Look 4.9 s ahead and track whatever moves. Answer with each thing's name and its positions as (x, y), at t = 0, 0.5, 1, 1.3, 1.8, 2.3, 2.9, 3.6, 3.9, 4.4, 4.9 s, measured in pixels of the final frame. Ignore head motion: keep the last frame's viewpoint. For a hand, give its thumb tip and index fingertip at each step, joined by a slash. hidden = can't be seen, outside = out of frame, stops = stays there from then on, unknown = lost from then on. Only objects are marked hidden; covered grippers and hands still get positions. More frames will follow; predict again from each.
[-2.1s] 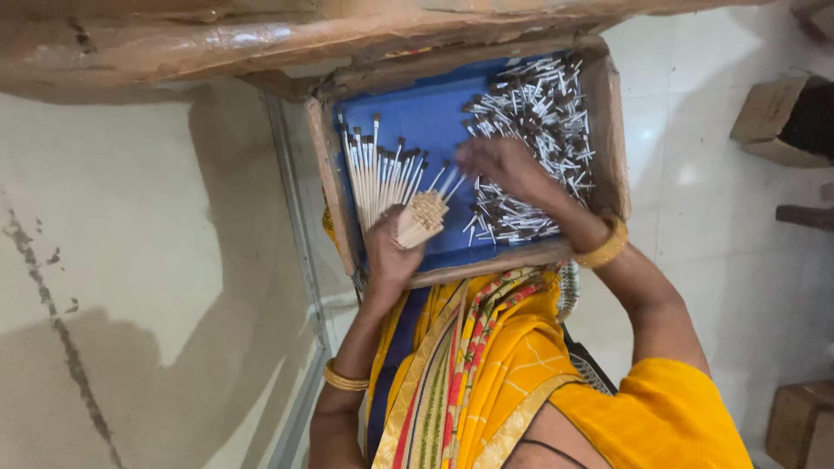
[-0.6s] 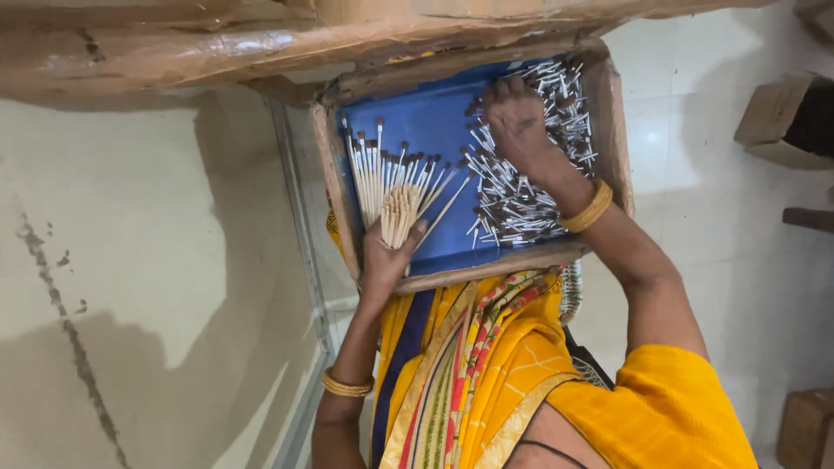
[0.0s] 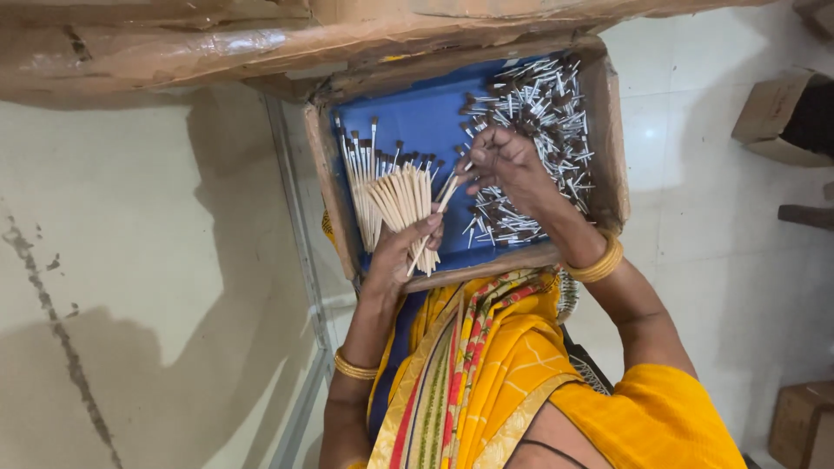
bundle of wooden handles: (409, 215) (433, 225) (384, 214) (403, 206) (420, 216) (395, 204) (404, 207) (387, 213) (384, 211) (412, 208) (389, 216)
brush head with metal ferrule: hidden hidden (472, 96) (466, 157) (460, 170) hidden hidden hidden hidden hidden hidden
brush head with metal ferrule: hidden hidden hidden hidden hidden hidden hidden hidden (464, 112) (459, 174) hidden
left hand: (434, 220)/(436, 207) (422, 237)/(422, 213) (412, 219)/(407, 203) (429, 211)/(432, 200) (433, 221)/(429, 201) (419, 216)/(410, 196) (434, 215)/(436, 202) (411, 224)/(405, 214) (416, 212)/(413, 198) (438, 217)/(437, 211) (411, 223)/(407, 218)
right hand: (478, 153)/(474, 154) (464, 169)/(459, 176) (485, 103)/(483, 91) (475, 140)/(473, 144) (460, 165)/(462, 174) (492, 108)/(476, 91) (477, 145)/(478, 148) (471, 123)/(478, 102) (469, 114)/(469, 107) (464, 160)/(464, 167) (468, 128)/(472, 105)

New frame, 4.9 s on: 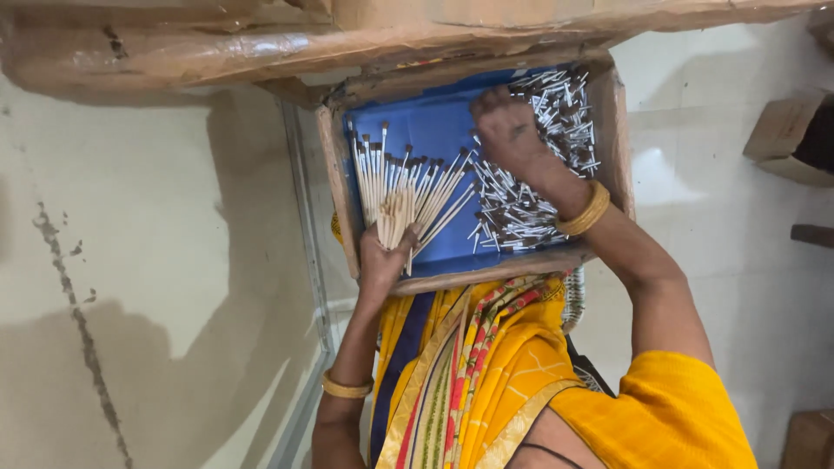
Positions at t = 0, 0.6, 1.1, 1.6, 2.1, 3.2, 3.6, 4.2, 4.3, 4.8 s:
bundle of wooden handles: (395, 219) (405, 212) (400, 225) (401, 218) (433, 231) (410, 208) (433, 217) (400, 213) (403, 218) (414, 215)
brush head with metal ferrule: hidden hidden hidden (469, 159) (465, 185) hidden hidden hidden hidden hidden
brush head with metal ferrule: hidden hidden hidden hidden hidden (474, 158) (470, 175) hidden hidden hidden
brush head with metal ferrule: hidden hidden hidden hidden hidden hidden hidden (485, 120) (485, 122) (473, 164)
left hand: (417, 227)/(412, 221) (432, 215)/(434, 208) (420, 230)/(412, 218) (429, 219)/(431, 208) (442, 235)/(443, 218) (437, 204)/(440, 198) (450, 222)/(447, 201) (422, 222)/(411, 202) (429, 223)/(412, 205) (440, 212)/(442, 204)
right hand: (475, 134)/(480, 111) (468, 158)/(471, 162) (519, 123)/(519, 109) (477, 146)/(474, 148) (472, 167)/(471, 173) (482, 144)/(479, 145) (474, 160)/(472, 165) (499, 121)/(492, 115) (491, 121)/(488, 116) (479, 144)/(476, 148)

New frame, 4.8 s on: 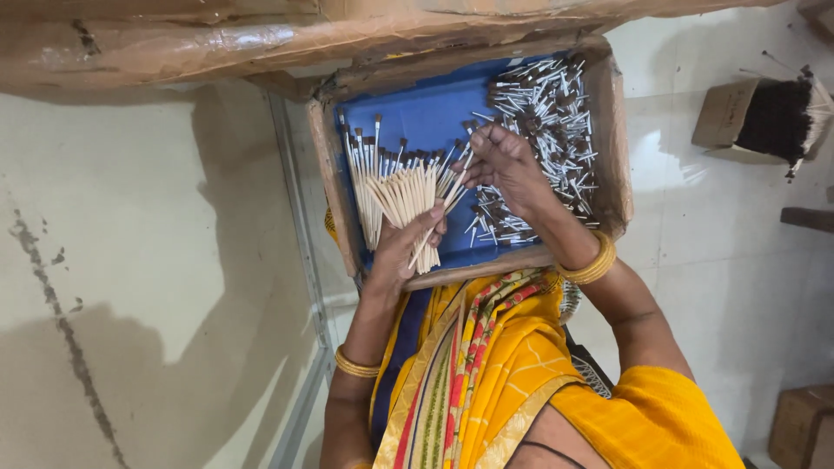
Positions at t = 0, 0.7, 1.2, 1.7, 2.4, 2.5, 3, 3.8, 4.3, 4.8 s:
bundle of wooden handles: (410, 212) (412, 214) (412, 216) (418, 223) (397, 214) (400, 214) (406, 215) (391, 216) (400, 213) (424, 226)
brush head with metal ferrule: hidden hidden hidden hidden hidden hidden hidden hidden (466, 162) (460, 183)
left hand: (437, 210)/(438, 201) (445, 214)/(441, 204) (445, 217)/(447, 209) (423, 230)/(422, 213) (424, 213)/(429, 203) (429, 215)/(434, 205) (436, 219)/(431, 215) (412, 224)/(408, 220) (426, 214)/(432, 203) (434, 231)/(435, 216)
right hand: (475, 140)/(472, 143) (488, 139)/(483, 146) (483, 156)/(477, 149) (462, 158)/(462, 170) (467, 150)/(463, 153) (467, 156)/(465, 156) (458, 173)/(456, 173) (509, 121)/(492, 94) (473, 146)/(472, 144) (468, 165)/(468, 169)

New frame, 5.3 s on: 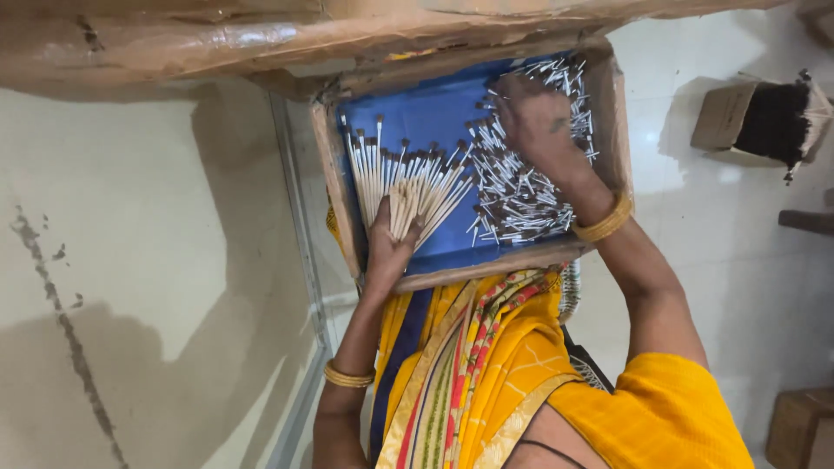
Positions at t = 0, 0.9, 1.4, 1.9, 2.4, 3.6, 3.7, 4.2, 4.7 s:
bundle of wooden handles: (404, 212) (412, 219) (391, 212) (412, 207) (405, 221) (410, 211) (415, 211) (449, 215) (397, 210)
pile of finished paintbrushes: (384, 179) (384, 179) (384, 179) (384, 179) (384, 179) (384, 179) (384, 179) (393, 186) (362, 177)
left hand: (420, 217)/(409, 196) (422, 223)/(418, 205) (415, 213)/(416, 205) (439, 204)/(442, 196) (420, 220)/(410, 207) (441, 216)/(442, 203) (442, 217)/(439, 208) (440, 232)/(443, 204) (419, 212)/(417, 204)
right hand: (500, 101)/(499, 93) (471, 163)/(469, 172) (493, 99)/(493, 93) (483, 139)/(482, 139) (471, 156)/(467, 160) (473, 159)/(476, 162) (466, 160)/(472, 163) (478, 168)/(484, 157) (481, 129)/(483, 115)

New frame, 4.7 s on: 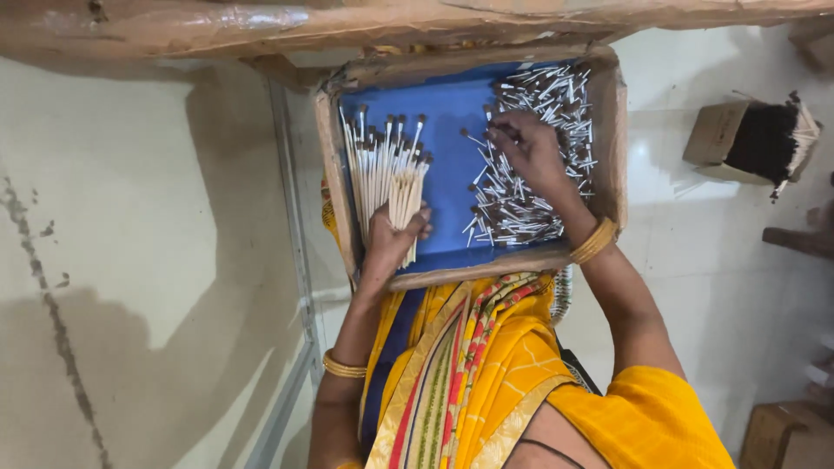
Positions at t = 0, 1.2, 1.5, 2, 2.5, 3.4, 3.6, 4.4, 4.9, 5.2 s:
bundle of wooden handles: (404, 208) (402, 210) (408, 207) (429, 222) (389, 215) (433, 230) (395, 221) (402, 210) (387, 221) (381, 211)
brush head with metal ferrule: hidden (478, 133) (476, 163) (471, 176) hidden hidden hidden hidden hidden hidden
brush head with metal ferrule: hidden (467, 117) (467, 117) (467, 117) (467, 117) (467, 117) (467, 126) (466, 172) stops
left hand: (427, 212)/(425, 204) (423, 210)/(422, 203) (434, 207)/(435, 198) (442, 227)/(441, 212) (412, 219)/(403, 200) (433, 224)/(431, 211) (415, 224)/(411, 209) (438, 211)/(437, 201) (405, 230)/(403, 222) (409, 215)/(411, 205)
right hand: (493, 133)/(496, 119) (487, 141)/(483, 135) (488, 148)/(483, 147) (478, 160)/(476, 164) (473, 157)/(464, 143) (464, 162)/(465, 164) (463, 135)/(463, 114) (473, 159)/(475, 163) (494, 111)/(490, 90) (493, 105)/(498, 100)

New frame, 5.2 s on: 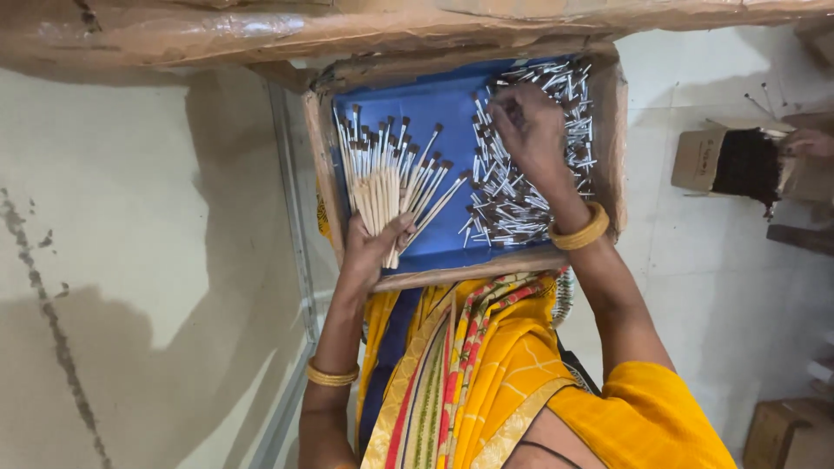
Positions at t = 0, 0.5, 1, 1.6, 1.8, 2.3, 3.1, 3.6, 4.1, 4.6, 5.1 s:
bundle of wooden handles: (379, 211) (403, 211) (406, 224) (396, 207) (401, 208) (416, 226) (394, 210) (407, 224) (383, 212) (411, 214) (390, 221)
brush head with metal ferrule: (491, 99) (469, 173) hidden hidden hidden hidden hidden hidden hidden hidden hidden
brush head with metal ferrule: hidden hidden hidden hidden hidden hidden hidden hidden (461, 147) (460, 180) hidden
left hand: (407, 216)/(409, 205) (435, 215)/(440, 204) (423, 228)/(417, 214) (428, 213)/(431, 199) (430, 215)/(435, 204) (405, 230)/(404, 214) (427, 215)/(431, 202) (407, 231)/(406, 215) (418, 213)/(420, 199) (436, 220)/(435, 207) (403, 231)/(403, 217)
right hand: (492, 106)/(497, 102) (477, 158)/(476, 164) (456, 103)/(485, 97) (472, 144)/(469, 146) (474, 151)/(472, 156) (452, 156)/(456, 161) (471, 152)/(471, 155) (460, 113)/(471, 119) (466, 134)/(468, 133) (465, 171)/(467, 175) (487, 122)/(487, 112)

